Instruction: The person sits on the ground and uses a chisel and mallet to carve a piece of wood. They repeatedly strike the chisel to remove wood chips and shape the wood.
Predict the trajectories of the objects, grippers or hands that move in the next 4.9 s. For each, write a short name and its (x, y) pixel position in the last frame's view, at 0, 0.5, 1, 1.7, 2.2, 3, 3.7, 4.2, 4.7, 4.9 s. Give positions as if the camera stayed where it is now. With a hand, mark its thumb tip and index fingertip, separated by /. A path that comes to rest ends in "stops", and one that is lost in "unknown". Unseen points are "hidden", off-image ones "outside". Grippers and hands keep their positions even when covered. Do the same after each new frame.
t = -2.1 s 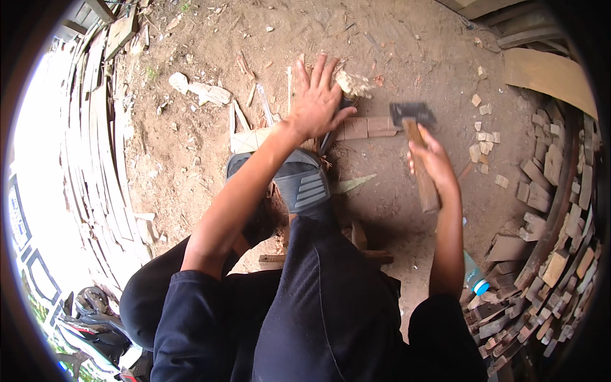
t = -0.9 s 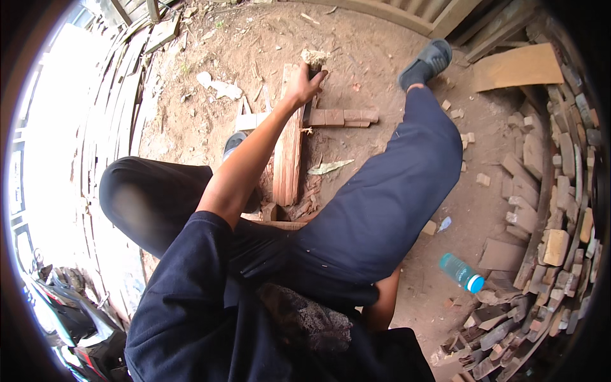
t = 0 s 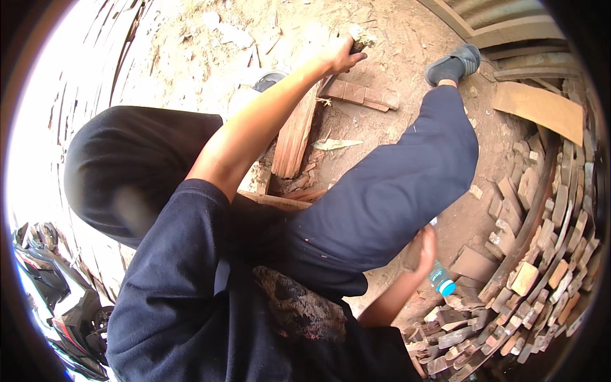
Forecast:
wooden-handled metal mallet: hidden (484, 92) (415, 81) (339, 165) (340, 168) (388, 147) (365, 97) (416, 91) (422, 90) (415, 89)
chisel with frayed wooden handle: (344, 60) (335, 64) (330, 68) (326, 40) (328, 40) (329, 63) (331, 74) (344, 67) (331, 70) (333, 67)
left hand: (368, 55)/(351, 50) (359, 57)/(342, 48) (354, 54)/(346, 42) (325, 38)/(315, 26) (334, 45)/(323, 34) (360, 46)/(353, 46) (366, 52)/(354, 49) (362, 64)/(347, 58) (358, 58)/(344, 50) (358, 59)/(345, 49)
right hand: (429, 218)/(421, 215) (482, 75)/(477, 76) (397, 65)/(401, 73) (333, 173)/(336, 163) (334, 173)/(337, 164) (379, 145)/(381, 145) (352, 94)/(357, 98) (406, 66)/(403, 70) (410, 53)/(408, 57) (404, 52)/(402, 57)

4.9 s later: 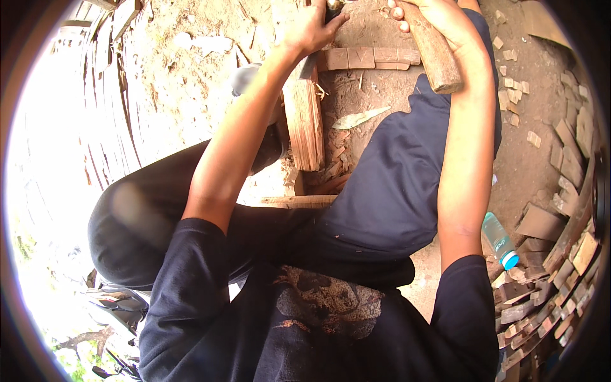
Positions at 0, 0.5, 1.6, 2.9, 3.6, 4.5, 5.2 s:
wooden-handled metal mallet: (423, 33) (433, 31) (395, 1) outside outside (385, 6) outside
left hand: (344, 16)/(326, 10) (352, 18)/(335, 8) (338, 25)/(318, 17) (333, 22)/(315, 12) (335, 28)/(319, 16) (331, 34)/(317, 22) (331, 32)/(319, 19)
right hand: outside outside outside/(374, 3) outside/(372, 1) outside outside outside

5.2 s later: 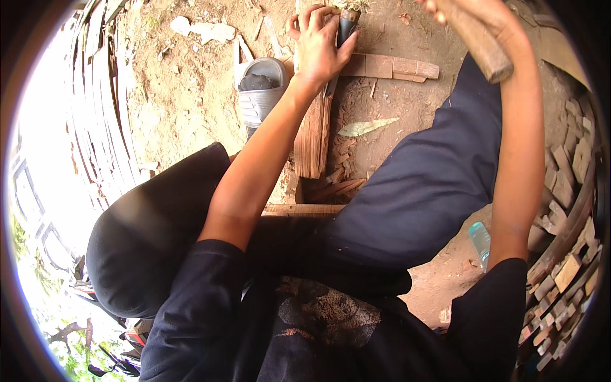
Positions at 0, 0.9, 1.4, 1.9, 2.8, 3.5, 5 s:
wooden-handled metal mallet: (462, 23) (423, 34) (435, 38) (429, 40) (442, 47) (498, 58) (433, 58)
chisel with frayed wooden handle: (342, 46) (341, 45) (339, 50) (341, 52) (352, 62) (356, 61) (347, 66)
left hand: (354, 35)/(343, 19) (352, 43)/(338, 26) (351, 42)/(336, 26) (353, 46)/(338, 30) (362, 60)/(349, 37) (365, 60)/(354, 37) (357, 64)/(343, 53)
right hand: outside (403, 19)/outside (418, 28)/(405, 7) (400, 26)/(393, 1) (423, 20)/outside (454, 27)/(444, 4) (408, 44)/(397, 15)

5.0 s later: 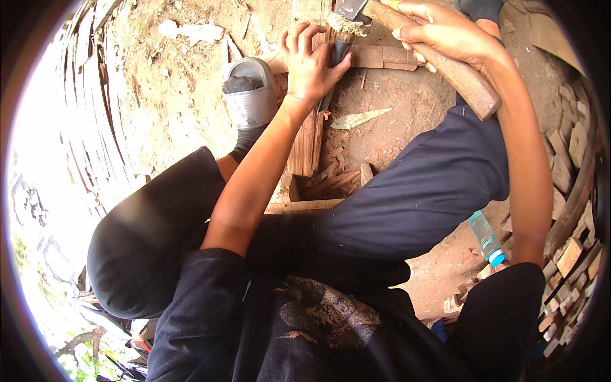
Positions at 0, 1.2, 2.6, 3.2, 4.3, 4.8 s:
wooden-handled metal mallet: (423, 46) (421, 48) (451, 41) (413, 63) (419, 88) (419, 88)
chisel with frayed wooden handle: (337, 59) (328, 58) (328, 68) (330, 80) hidden (68, 155)
left hand: (347, 57)/(333, 46) (336, 62)/(282, 30) (340, 62)/(283, 27) (343, 66)/(289, 26) unknown
right hand: (396, 33)/(385, 6) (396, 39)/(384, 27) outside (390, 51)/(381, 30) (364, 91)/(374, 73) (315, 135)/(326, 130)

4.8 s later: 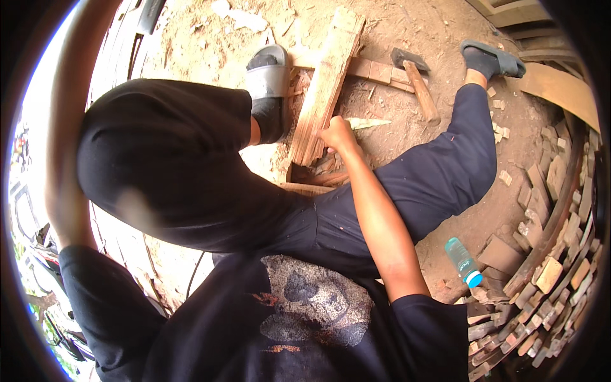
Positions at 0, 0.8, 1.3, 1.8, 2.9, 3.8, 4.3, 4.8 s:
wooden-handled metal mallet: (417, 82) (417, 82) (417, 82) (411, 86) (412, 87) (430, 95) (430, 86) (430, 85)
chisel with frayed wooden handle: (151, 15) (222, 26) (260, 39) (352, 85) (339, 90) (344, 92) stops
thin wood splinter: (320, 135) (362, 97) (377, 119) stops
left hand: outside outside outside (379, 85)/(358, 73) (369, 88)/(347, 78) (354, 95)/(342, 87) (349, 94)/(334, 88) (336, 92)/(343, 82)
right hand: (316, 132)/(325, 132) (357, 100)/(353, 100) (368, 84)/(378, 75) (400, 75)/(397, 77) (392, 72)/(394, 77) (411, 81)/(411, 74) (410, 65)/(410, 56) (413, 74)/(418, 58)

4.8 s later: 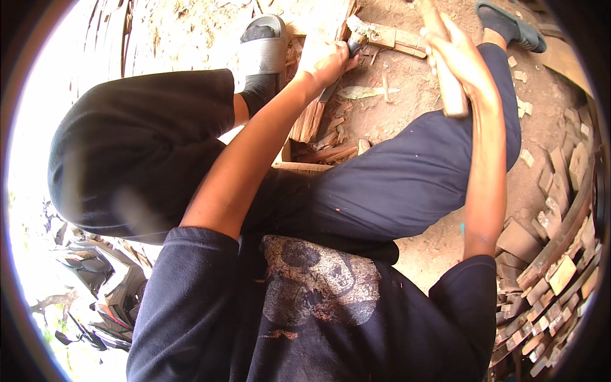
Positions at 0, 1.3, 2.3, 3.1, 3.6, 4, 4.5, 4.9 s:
wooden-handled metal mallet: (440, 48) (420, 67) (394, 356) hidden (391, 96) (378, 34) stops
chisel with frayed wooden handle: (346, 59) (342, 59) (335, 38) (321, 48) (322, 43) (335, 51) (335, 49) (329, 53)
left hand: (337, 58)/(343, 47) (344, 61)/(333, 49) (335, 57)/(298, 33) (328, 67)/(286, 35) (331, 32)/(302, 11) (351, 37)/(329, 15) (350, 37)/(332, 29) (340, 39)/(323, 38)
right hand: (420, 35)/(425, 18) (415, 68)/(416, 42) (459, 299)/(508, 199) unknown

